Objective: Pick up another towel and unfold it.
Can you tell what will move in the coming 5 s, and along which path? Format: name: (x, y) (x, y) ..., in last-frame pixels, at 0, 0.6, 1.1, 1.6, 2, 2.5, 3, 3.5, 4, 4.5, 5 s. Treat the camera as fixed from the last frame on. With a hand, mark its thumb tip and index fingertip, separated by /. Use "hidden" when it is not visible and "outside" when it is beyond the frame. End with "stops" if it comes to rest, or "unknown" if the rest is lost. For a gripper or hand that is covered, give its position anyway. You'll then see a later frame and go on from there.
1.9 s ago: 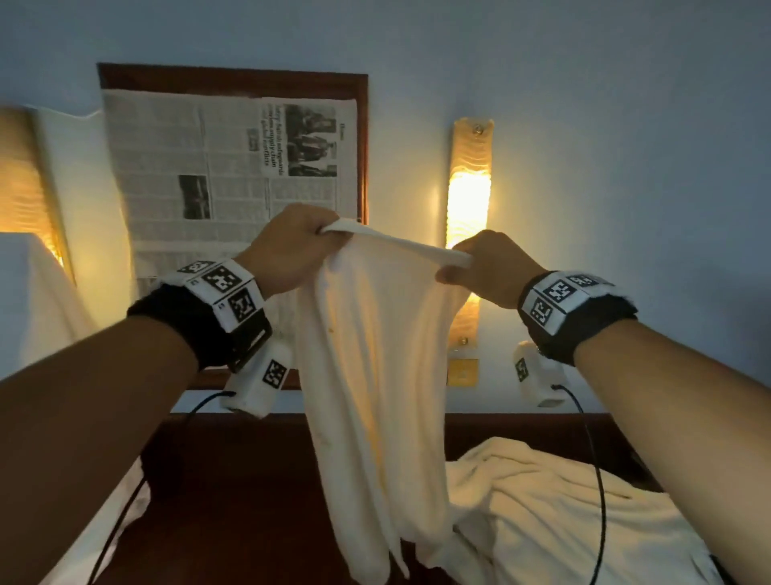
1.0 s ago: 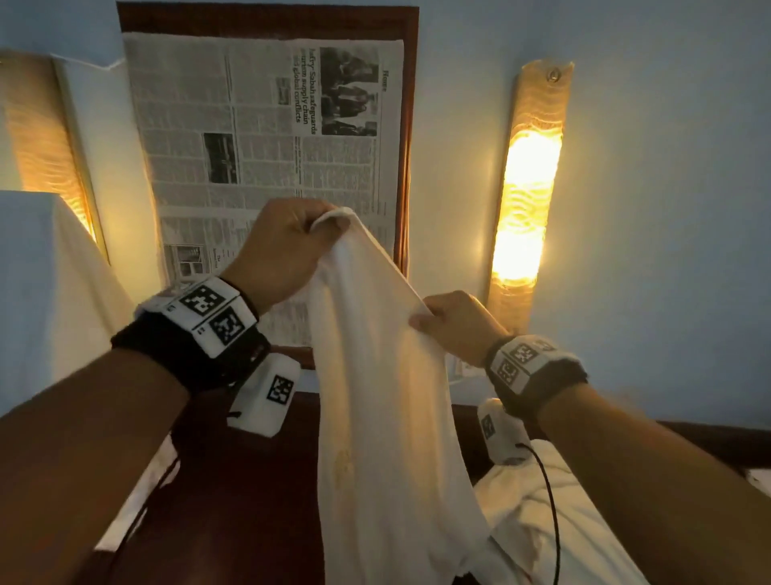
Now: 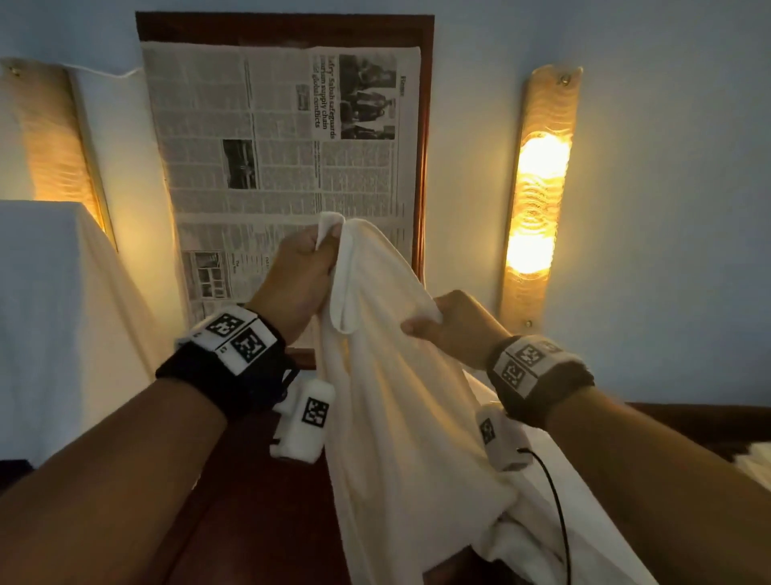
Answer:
white towel: (398, 416) (341, 470) (424, 533) (512, 547) (521, 553) (374, 559) outside (340, 577) outside outside (217, 477)
left hand: (342, 224)/(361, 247) (312, 267)/(338, 290) (425, 247)/(410, 300) (481, 284)/(475, 317) (478, 269)/(477, 311) (338, 285)/(336, 328) (328, 360)/(310, 404) (310, 298)/(296, 346) (277, 305)/(276, 318) (205, 224)/(225, 247) outside
right hand: (400, 324)/(417, 337) (356, 282)/(364, 287) (455, 356)/(475, 379) (547, 341)/(541, 358) (513, 303)/(527, 321) (533, 429)/(529, 449) (342, 353)/(373, 382) (461, 507)/(472, 517) (513, 475)/(497, 465) (301, 179)/(299, 189) outside

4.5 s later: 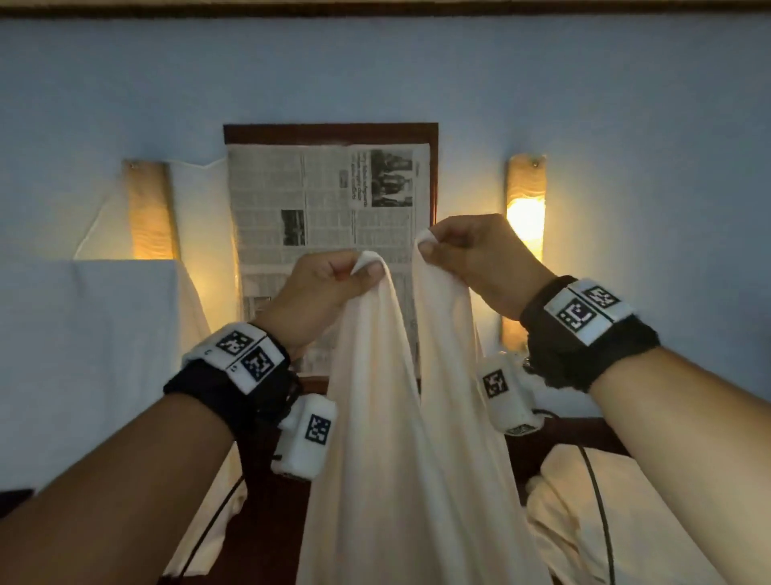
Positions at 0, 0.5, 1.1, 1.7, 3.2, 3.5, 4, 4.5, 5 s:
white towel: (410, 446) (415, 354) (379, 384) (373, 431) (351, 542) (365, 558) (410, 546) (409, 563) (377, 558)
left hand: (380, 266)/(388, 276) (386, 195)/(401, 187) (384, 198)/(367, 239) (367, 255)/(365, 273) (362, 332)/(358, 346) (416, 361)/(415, 377) (411, 342)/(412, 357) (376, 335)/(371, 357) (420, 374)/(423, 385)
right hand: (421, 246)/(418, 250) (404, 182)/(393, 180) (394, 204)/(385, 210) (388, 279)/(384, 285) (457, 532)/(458, 538) (413, 412)/(410, 415) (445, 463)/(439, 471) outside (421, 399)/(418, 383)

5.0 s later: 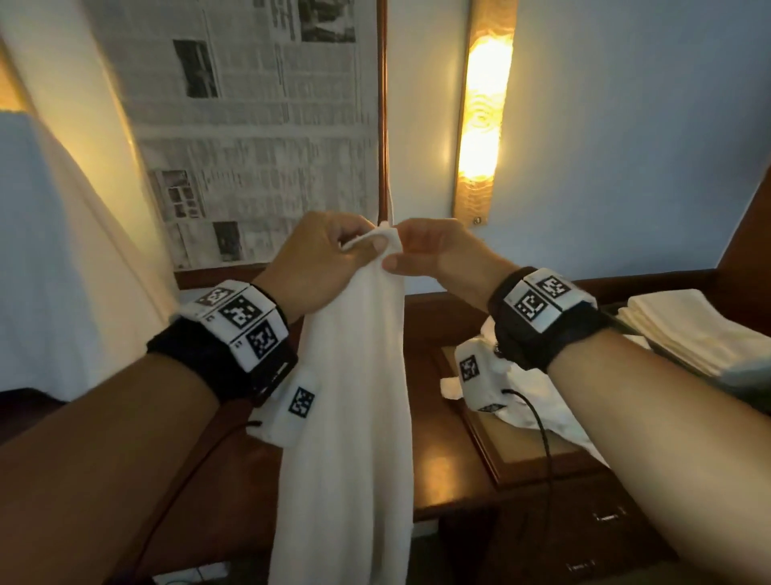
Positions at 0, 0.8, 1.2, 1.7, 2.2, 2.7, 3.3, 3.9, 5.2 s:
white towel: (352, 416) (375, 372) (397, 341) (405, 342) (403, 322) (396, 320) (392, 329) (355, 398) (358, 382)
left hand: (386, 236)/(389, 248) (367, 221)/(366, 257) (388, 269)/(385, 284) (402, 231)/(394, 247) (370, 229)/(382, 228) (375, 221)/(370, 235) (372, 280)/(358, 304) (359, 229)/(350, 250) (351, 285)/(329, 302)
right hand: (388, 263)/(383, 248) (383, 163)/(368, 165) (415, 106)/(405, 110) (406, 108)/(399, 108) (411, 115)/(400, 119) (403, 117)/(393, 117) (434, 95)/(420, 98) (369, 270)/(363, 271) (339, 164)/(329, 164)

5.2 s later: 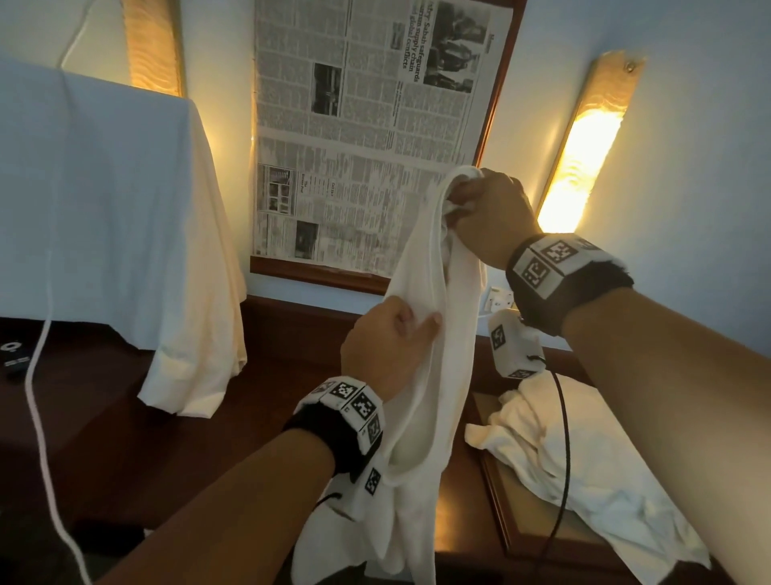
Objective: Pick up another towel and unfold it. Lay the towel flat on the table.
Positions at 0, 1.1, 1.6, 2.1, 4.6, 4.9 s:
white towel: (422, 404) (388, 389) (341, 377) (326, 388) (339, 419) (332, 469)
left hand: (439, 313)/(412, 322) (237, 372)/(232, 394) (174, 220)/(164, 208) (174, 129)/(173, 145) (252, 329)/(236, 329) (276, 447)/(268, 423)
right hand: (456, 203)/(444, 200) (497, 257)/(501, 259) (486, 256)/(500, 250) (473, 263)/(477, 261) (449, 363)/(465, 356) (402, 464)/(419, 445)

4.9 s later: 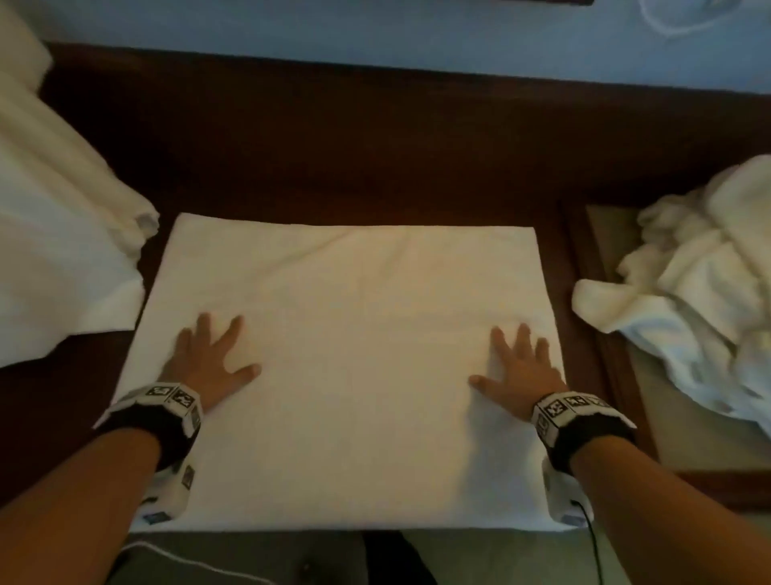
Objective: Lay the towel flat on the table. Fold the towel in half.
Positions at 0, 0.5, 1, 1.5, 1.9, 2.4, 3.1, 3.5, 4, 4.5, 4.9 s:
white towel: (355, 374) (357, 359) (358, 355) (352, 357) (359, 320) (353, 315) (348, 341) (350, 348) (351, 365) (358, 332) (352, 347)
left hand: (257, 365)/(235, 320) (275, 283)/(252, 243) (294, 296)/(270, 247) (274, 387)/(243, 320) (296, 312)/(264, 254) (279, 431)/(259, 370) (167, 557)/(206, 486) (145, 545)/(183, 501) (141, 478)/(142, 505) (185, 328)/(195, 321) (238, 371)/(222, 325)
right hand: (471, 376)/(496, 330) (464, 301)/(493, 258) (476, 300)/(493, 252) (456, 414)/(481, 334) (460, 339)/(482, 269) (442, 434)/(460, 367) (527, 539)/(489, 476) (536, 539)/(518, 528) (553, 482)/(534, 486) (525, 331)/(514, 342) (497, 332)/(496, 308)

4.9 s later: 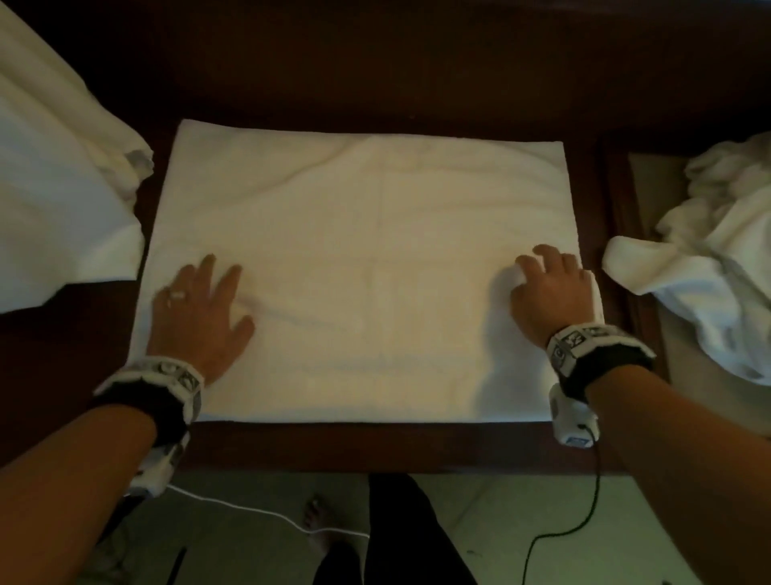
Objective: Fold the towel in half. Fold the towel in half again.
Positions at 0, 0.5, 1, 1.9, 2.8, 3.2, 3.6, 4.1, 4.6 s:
white towel: (367, 280) (367, 280) (367, 280) (367, 280) (367, 280) (367, 280) (370, 327) (373, 310) (376, 347)
left hand: (248, 325)/(229, 276) (246, 442)/(218, 390) (205, 383)/(152, 350) (321, 394)/(306, 340) (267, 370)/(260, 338) (262, 239)/(260, 192) (278, 200)/(268, 174) (277, 169)/(260, 153) (224, 367)/(212, 352)
right hand: (523, 291)/(522, 265) (443, 424)/(469, 366) (342, 440)/(352, 375) (428, 389)/(437, 334) (478, 350)/(476, 332) (493, 233)/(486, 190) (493, 198)/(501, 172) (519, 170)/(522, 154) (572, 360)/(573, 343)

